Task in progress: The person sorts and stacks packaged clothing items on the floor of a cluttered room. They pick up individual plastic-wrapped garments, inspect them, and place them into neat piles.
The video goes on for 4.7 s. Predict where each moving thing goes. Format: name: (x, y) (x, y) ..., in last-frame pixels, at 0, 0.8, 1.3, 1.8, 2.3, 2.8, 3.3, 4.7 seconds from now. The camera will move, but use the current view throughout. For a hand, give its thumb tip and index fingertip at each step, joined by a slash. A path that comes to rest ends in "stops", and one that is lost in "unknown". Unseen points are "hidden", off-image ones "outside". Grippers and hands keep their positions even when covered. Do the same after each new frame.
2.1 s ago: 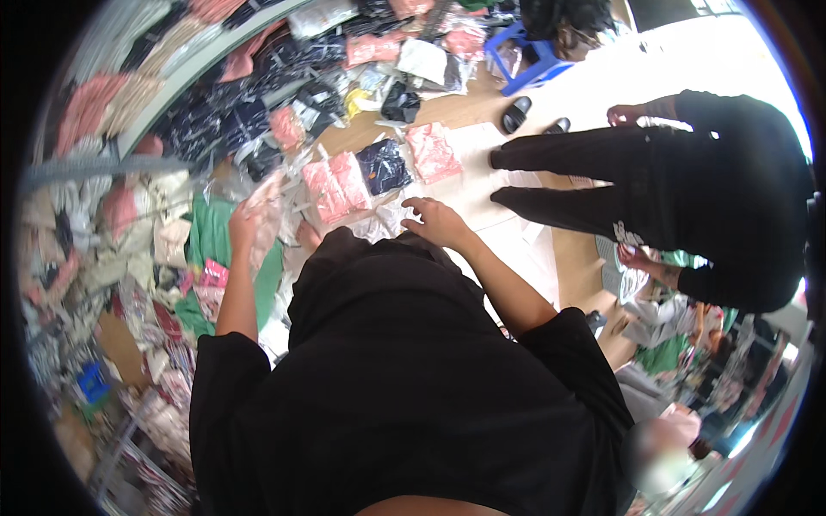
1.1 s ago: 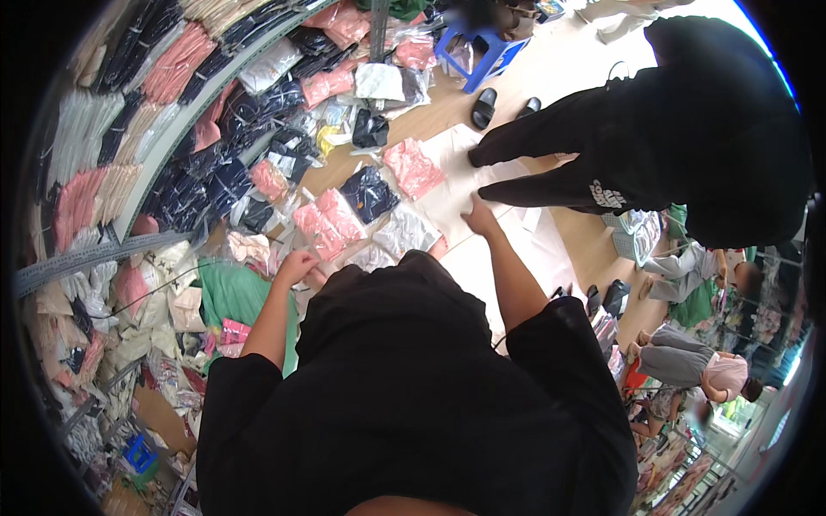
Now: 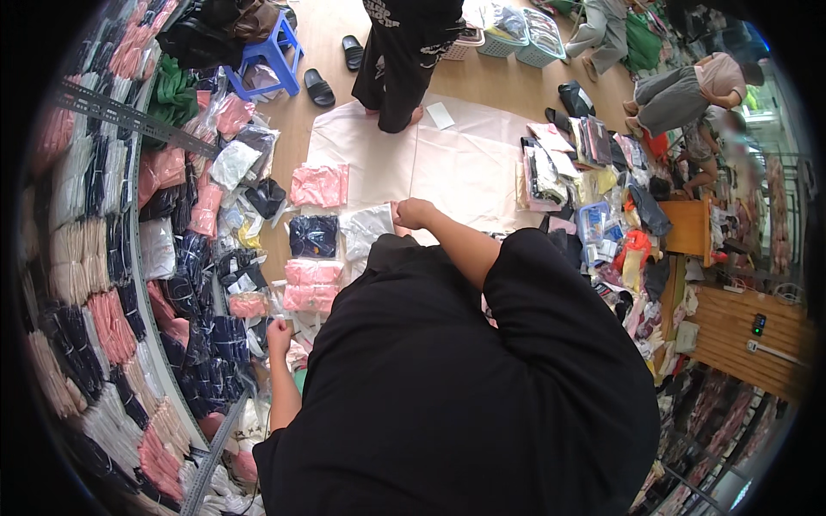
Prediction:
left hand: (288, 328)/(284, 330) (299, 326)/(304, 335) (312, 324)/(303, 331) (303, 333)/(298, 333) (306, 323)/(308, 321) (310, 316)/(310, 328) (303, 322)/(292, 326) (324, 328)/(319, 334)
right hand: (397, 222)/(404, 215) (395, 213)/(404, 212) (395, 219)/(402, 212) (393, 219)/(401, 215) (401, 215)/(409, 213) (397, 213)/(404, 209) (388, 209)/(393, 205) (384, 230)/(388, 223)

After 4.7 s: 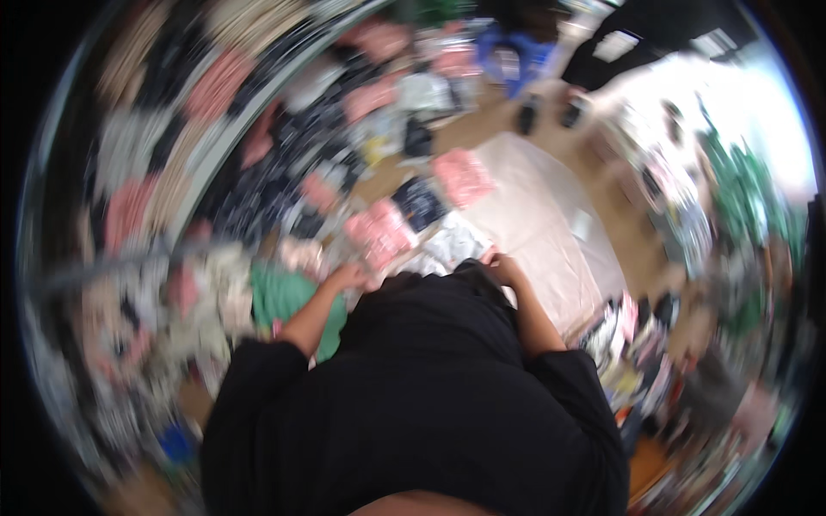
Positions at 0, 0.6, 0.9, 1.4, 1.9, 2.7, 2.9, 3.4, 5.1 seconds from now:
clear bag of tan and pink garments with white label: (319, 192) (319, 192) (319, 192) (321, 194) (306, 228) (319, 187) (301, 172) (374, 149) (379, 212)
left hand: (373, 277)/(362, 276) (382, 279)/(378, 274) (364, 288)/(361, 290) (369, 285)/(368, 287) (314, 267)/(335, 261) (283, 193)/(307, 172) (268, 167)/(295, 143) (322, 169)/(337, 147) (332, 163)/(395, 160)
right hand: (490, 265)/(495, 263) (515, 241)/(526, 252) (457, 246)/(468, 251) (348, 201)/(359, 187) (334, 255)/(333, 249) (388, 221)/(392, 192) (402, 196)/(399, 194) (526, 136)/(501, 135) (410, 260)/(396, 247)

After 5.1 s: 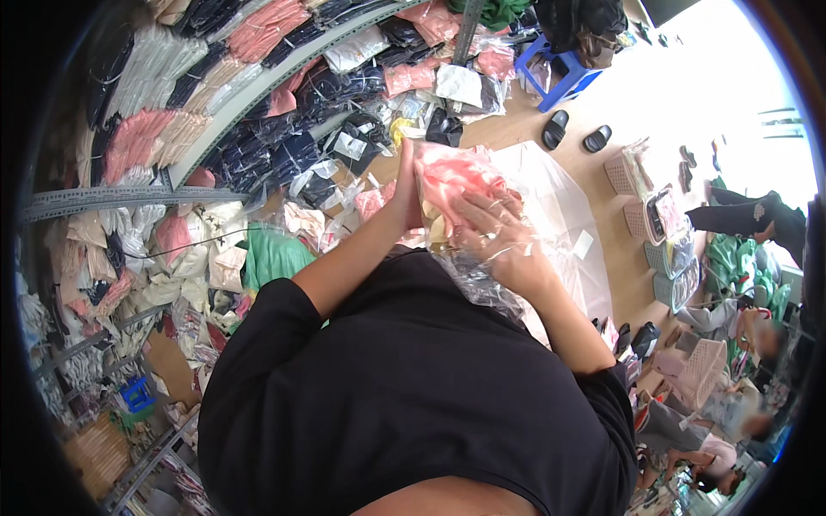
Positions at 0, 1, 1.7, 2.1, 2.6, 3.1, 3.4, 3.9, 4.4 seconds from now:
clear bag of tan and pink garments with white label: (465, 191) (475, 145) (506, 175) (506, 160) (497, 164) (497, 162) (495, 159) (491, 154) (488, 149)
right hand: (472, 245)/(463, 229) (472, 220)/(493, 179) (459, 227)/(513, 167) (470, 196)/(498, 163) (459, 211)/(490, 172) (469, 219)/(505, 167) (518, 255)/(538, 224) (607, 302)/(604, 300) (495, 255)/(498, 218)

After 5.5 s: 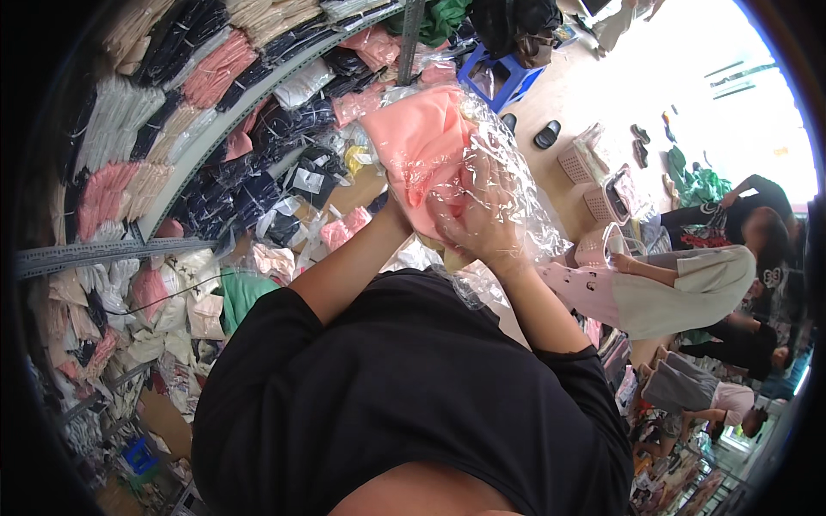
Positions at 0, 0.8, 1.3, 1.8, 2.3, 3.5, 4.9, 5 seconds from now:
clear bag of tan and pink garments with white label: (436, 161) (442, 198) (476, 189) (491, 200) (508, 213) (452, 246) (455, 231) (461, 223)
right hand: (439, 197)/(469, 144) (421, 235)/(459, 172) (454, 208)/(497, 166) (547, 284)/(563, 256) (512, 249)/(520, 239) (506, 261)/(487, 282) (527, 224)/(509, 231) (528, 230)/(510, 233)

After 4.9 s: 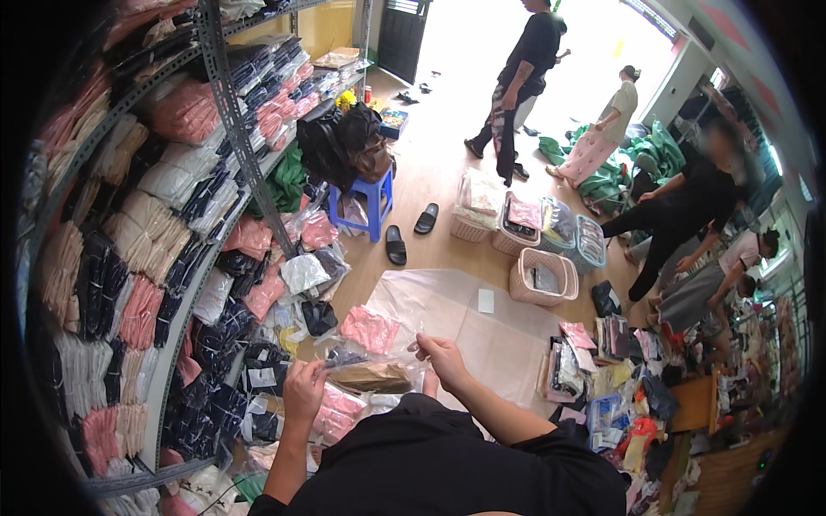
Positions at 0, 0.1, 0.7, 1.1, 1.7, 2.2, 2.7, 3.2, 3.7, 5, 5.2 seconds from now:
clear bag of tan and pink garments with white label: (369, 377) (369, 368) (353, 380) (320, 390) (317, 407) (301, 411) (286, 445) (297, 465) (413, 433) outside outside
left hand: (328, 375)/(321, 364) (326, 375)/(319, 368) (293, 366)/(285, 368) (254, 379)/(242, 369) (293, 437)/(285, 413) (251, 433)/(258, 414) (250, 451)/(248, 436) (264, 481)/(258, 469) outside/(326, 478) outside outside
right hand: (419, 337)/(410, 350) (421, 342)/(410, 353) (417, 368)/(409, 364) (380, 379)/(380, 377) (333, 380)/(332, 377) (330, 391)/(333, 382) (294, 422)/(298, 410) (289, 452)/(284, 438) (363, 369)/(359, 376) outside outside

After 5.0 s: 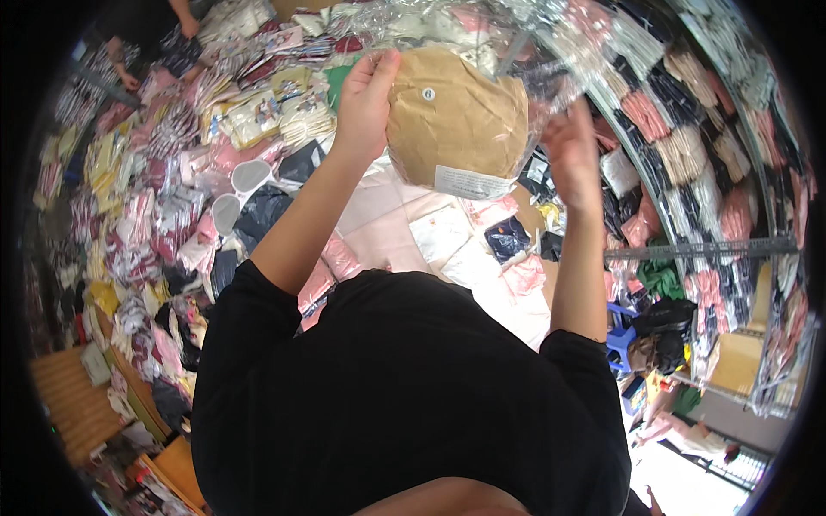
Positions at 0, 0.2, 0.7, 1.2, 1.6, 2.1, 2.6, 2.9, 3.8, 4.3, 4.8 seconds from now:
clear bag of tan and pink garments with white label: (456, 120) (494, 138) (471, 205) (491, 195) (681, 192) (417, 178) (424, 194) (422, 188) (395, 159) (425, 163) (392, 186)
left hand: (393, 58)/(404, 60) (441, 55)/(455, 59) (448, 188)/(454, 183) (394, 175)/(409, 184) (356, 183)/(373, 189) (336, 155)/(358, 150) (374, 132)/(386, 137) (393, 132)/(403, 141) (364, 113)/(366, 126) (388, 106)/(395, 116) (359, 126)/(370, 134)
right hand: (560, 144)/(560, 91) (523, 160)/(527, 140) (488, 225)/(496, 209) (493, 227)/(502, 214) (632, 190)/(642, 189) (440, 221)/(450, 188) (446, 238)/(455, 214) (479, 216)/(484, 187) (745, 407)/(742, 430) (573, 238)/(591, 219) (483, 192)/(472, 197)

